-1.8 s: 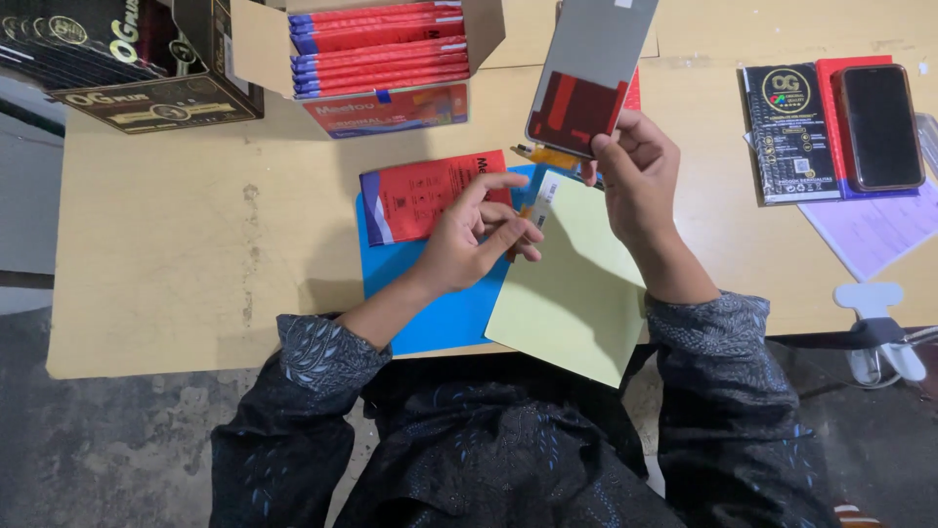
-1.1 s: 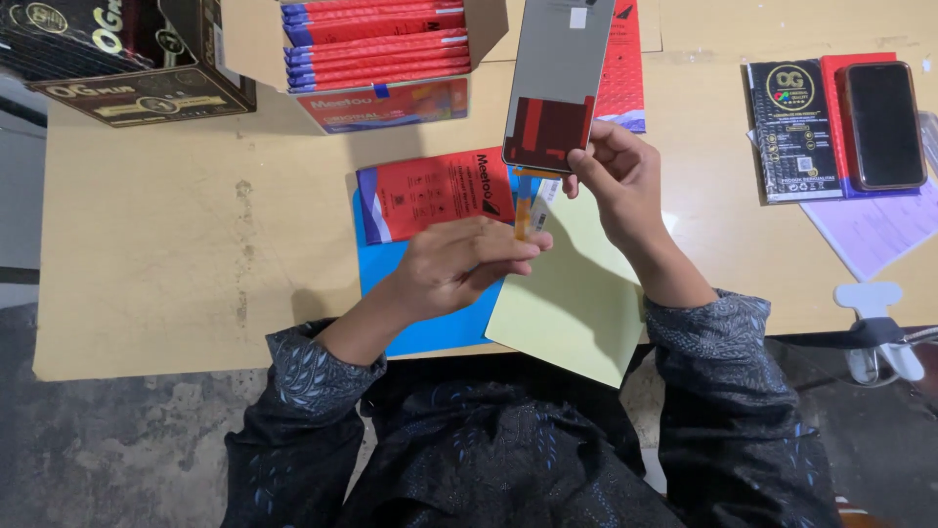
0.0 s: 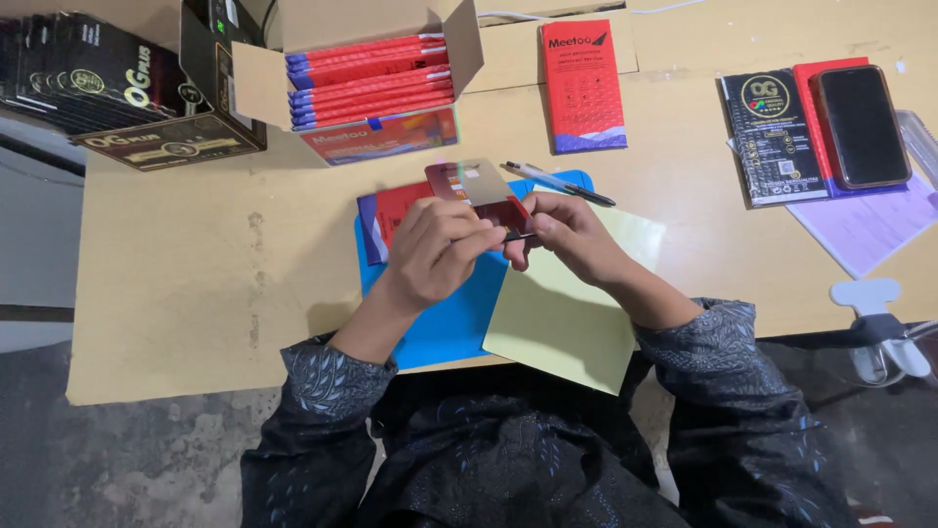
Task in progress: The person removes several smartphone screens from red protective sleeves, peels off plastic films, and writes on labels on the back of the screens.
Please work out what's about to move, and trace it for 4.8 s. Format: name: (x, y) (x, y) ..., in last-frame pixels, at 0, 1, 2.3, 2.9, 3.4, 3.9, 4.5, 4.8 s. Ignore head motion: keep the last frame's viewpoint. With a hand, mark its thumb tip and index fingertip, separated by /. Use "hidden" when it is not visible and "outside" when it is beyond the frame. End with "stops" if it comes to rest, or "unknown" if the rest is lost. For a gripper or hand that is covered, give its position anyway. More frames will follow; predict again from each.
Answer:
phone screen with grey back and orange flex cable: (481, 198) (514, 161) (472, 137) (497, 221) (499, 189) (494, 152) (520, 154) (523, 158)
left hand: (500, 229)/(508, 224) (479, 206)/(482, 179) (441, 210)/(442, 159) (442, 192)/(459, 215) (427, 180)/(450, 187) (421, 165)/(438, 154) (458, 187)/(489, 168) (452, 185)/(488, 174)
right hand: (532, 221)/(508, 233) (540, 189)/(538, 186) (576, 175)/(585, 180) (605, 168)/(601, 178) (598, 174)/(601, 175) (627, 132)/(628, 140) (513, 193)/(497, 182) (597, 113)/(583, 110)

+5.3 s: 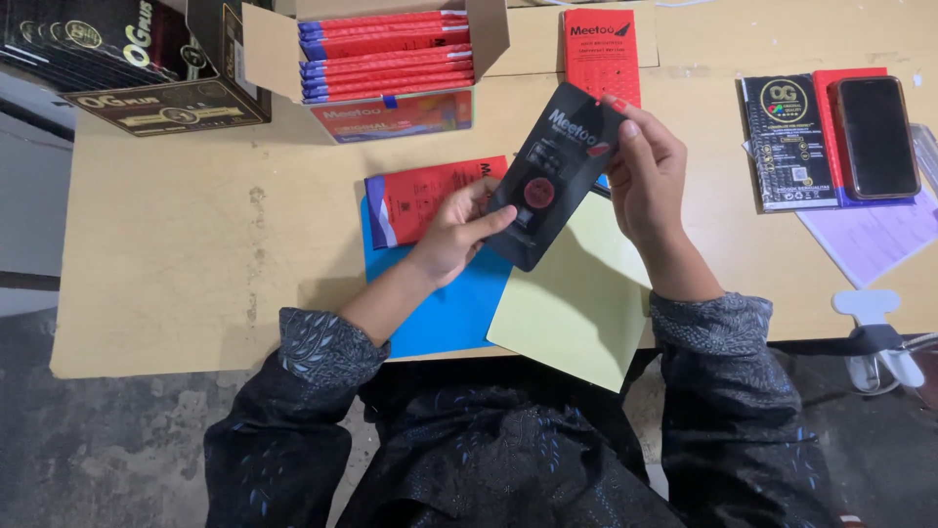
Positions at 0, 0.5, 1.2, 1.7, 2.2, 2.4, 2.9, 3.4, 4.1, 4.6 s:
phone screen with grey back and orange flex cable: (554, 173) (506, 167) (507, 155) (483, 195) (550, 189) (572, 161) (550, 154) (574, 127) (624, 100) (539, 164)
left hand: (512, 215)/(512, 196) (502, 185)/(519, 161) (520, 230)/(502, 139) (496, 202)/(471, 176) (502, 221)/(505, 168) (560, 261)/(554, 237) (530, 232)/(564, 245) (543, 233)/(546, 233) (556, 302)/(569, 283) (536, 241)/(542, 229)
right hand: (624, 123)/(607, 102) (489, 257)/(543, 128) (507, 259)/(517, 148) (509, 278)/(480, 170) (553, 231)/(559, 246) (580, 208)/(566, 210) (554, 185)/(538, 187) (566, 174)/(561, 170) (618, 128)/(617, 137) (546, 195)/(545, 204)

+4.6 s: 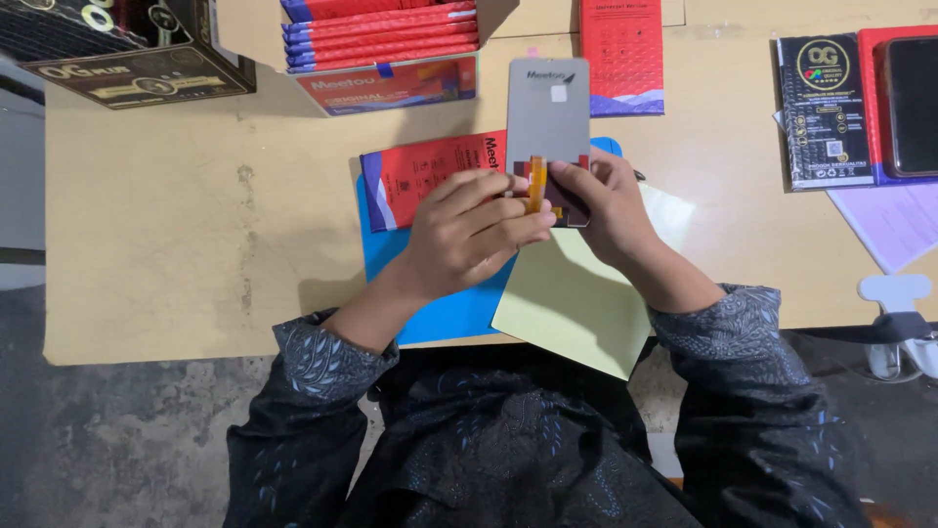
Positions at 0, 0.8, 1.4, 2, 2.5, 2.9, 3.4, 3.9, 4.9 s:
phone screen with grey back and orange flex cable: (548, 141) (549, 132) (479, 138) (489, 145) (493, 148) (495, 148) (497, 148) (532, 162) (562, 187)
small white barcode label: (554, 214) (554, 214) (554, 214) (547, 210) (549, 210) (550, 209) (561, 221) (548, 185) (553, 198)
left hand: (544, 230)/(551, 218) (508, 194)/(495, 121) (494, 168)/(483, 130) (511, 184)/(491, 143) (513, 186)/(493, 143) (513, 185)/(494, 149) (515, 187)/(497, 148) (537, 215)/(516, 158) (550, 244)/(536, 184)
right hand: (555, 174)/(554, 183) (572, 178)/(567, 182) (558, 202)/(555, 189) (560, 204)/(561, 187) (556, 204)/(556, 188) (564, 206)/(564, 192) (563, 250)/(572, 236) (558, 185)/(569, 173) (521, 203)/(571, 130)

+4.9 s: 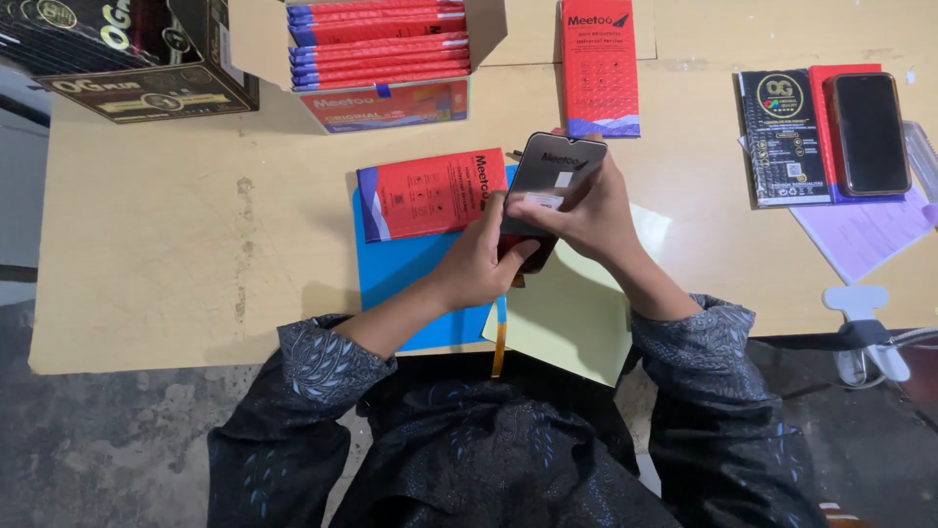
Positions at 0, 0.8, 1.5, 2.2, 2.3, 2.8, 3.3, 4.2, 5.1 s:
phone screen with grey back and orange flex cable: (548, 197) (496, 184) (507, 191) (504, 195) (504, 195) (504, 195) (504, 194) (505, 190) (595, 103)
red Meetoo protective sleeve: (432, 195) (432, 195) (432, 195) (432, 195) (432, 195) (432, 195) (432, 195) (432, 195) (443, 175)
black and clear pen: hidden (579, 170) (620, 196) (589, 184) (590, 183) (593, 183) (595, 183) (563, 145) (570, 214)
small white barcode label: (539, 199) (494, 180) (507, 185) (504, 190) (504, 191) (505, 191) (505, 189) (503, 178) (613, 94)
left hand: (538, 251)/(524, 195) (513, 201)/(495, 176) (508, 213)/(503, 192) (511, 209)/(494, 182) (512, 210)/(493, 182) (512, 209)/(494, 183) (512, 207)/(493, 181) (513, 196)/(490, 156) (484, 212)/(460, 122)
right hand: (510, 210)/(555, 144) (592, 188)/(596, 153) (544, 181)/(564, 177) (523, 168)/(536, 183) (521, 168)/(535, 184) (529, 166)/(542, 183) (536, 164)/(550, 183) (560, 165)/(583, 146) (648, 83)/(668, 44)

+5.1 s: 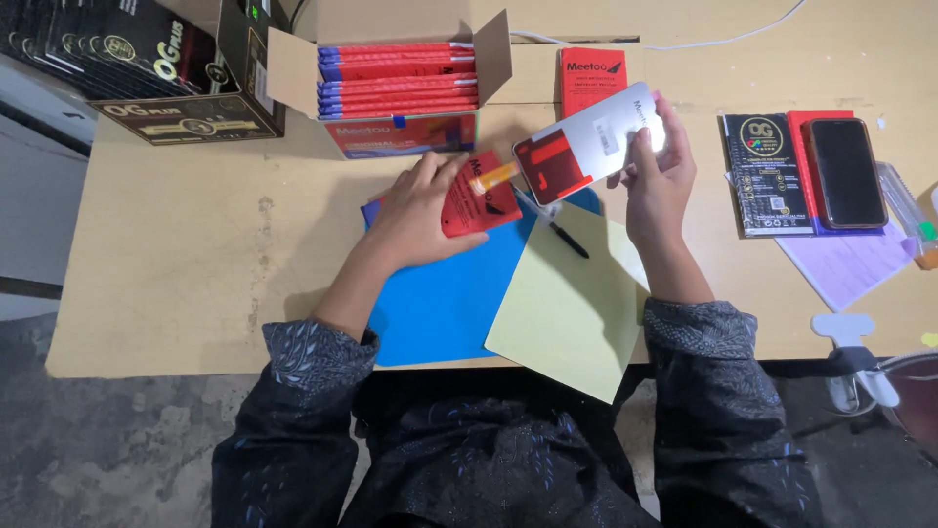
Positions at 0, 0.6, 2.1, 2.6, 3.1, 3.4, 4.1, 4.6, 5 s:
phone screen with grey back and orange flex cable: hidden hidden hidden hidden (621, 169) (555, 203) (540, 152) stops
red Meetoo protective sleeve: (594, 85) (594, 85) (468, 192) (476, 212) (459, 215) (452, 225) stops
left hand: (488, 239)/(468, 158) (485, 233)/(474, 147) (528, 249)/(448, 136) (520, 232)/(531, 182) (516, 268)/(496, 181) (510, 230)/(513, 226) (525, 244)/(527, 254) (520, 240)/(539, 258) (534, 250)/(528, 241)
right hand: (638, 128)/(655, 95) (504, 221)/(503, 180) (494, 258)/(498, 250) (533, 232)/(528, 221) (681, 128)/(657, 134) (580, 174)/(557, 181) (544, 202)/(538, 195) (548, 200)/(539, 193) (534, 217)/(528, 200)

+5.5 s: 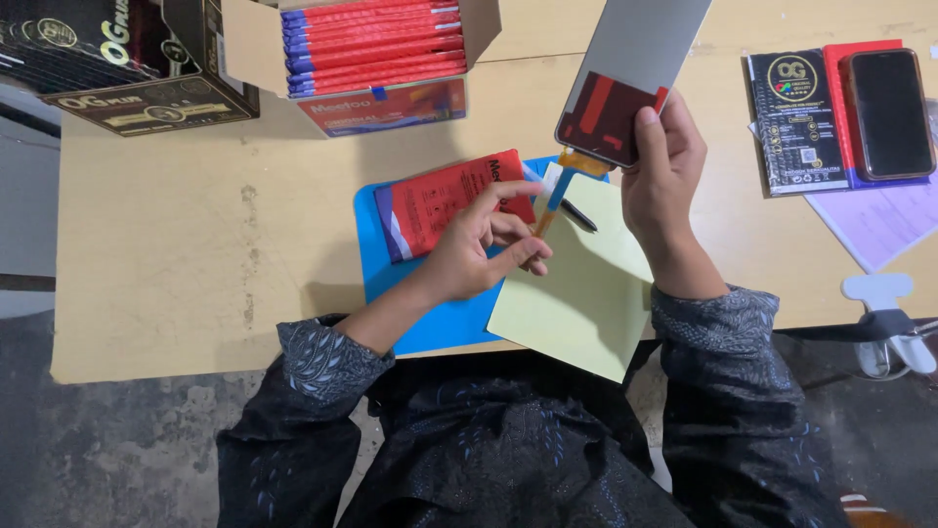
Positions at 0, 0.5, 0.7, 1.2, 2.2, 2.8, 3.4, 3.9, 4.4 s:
phone screen with grey back and orange flex cable: (633, 62) (596, 74) (566, 88) (529, 132) (544, 127) (503, 159) (491, 167) (539, 241) (503, 194)
left hand: (543, 248)/(544, 192) (546, 293)/(556, 271) (545, 281)/(555, 266) (513, 212)/(543, 214) (546, 230)/(544, 191) (509, 188)/(505, 179) (479, 168)/(465, 124) (537, 215)/(557, 198) (500, 179)/(480, 133)
right hand: (648, 108)/(629, 86) (615, 117)/(593, 104) (590, 135)/(577, 110) (559, 171)/(541, 153) (554, 177)/(542, 143) (509, 238)/(506, 187) (527, 208)/(541, 139) (556, 168)/(552, 128) (508, 293)/(524, 134)

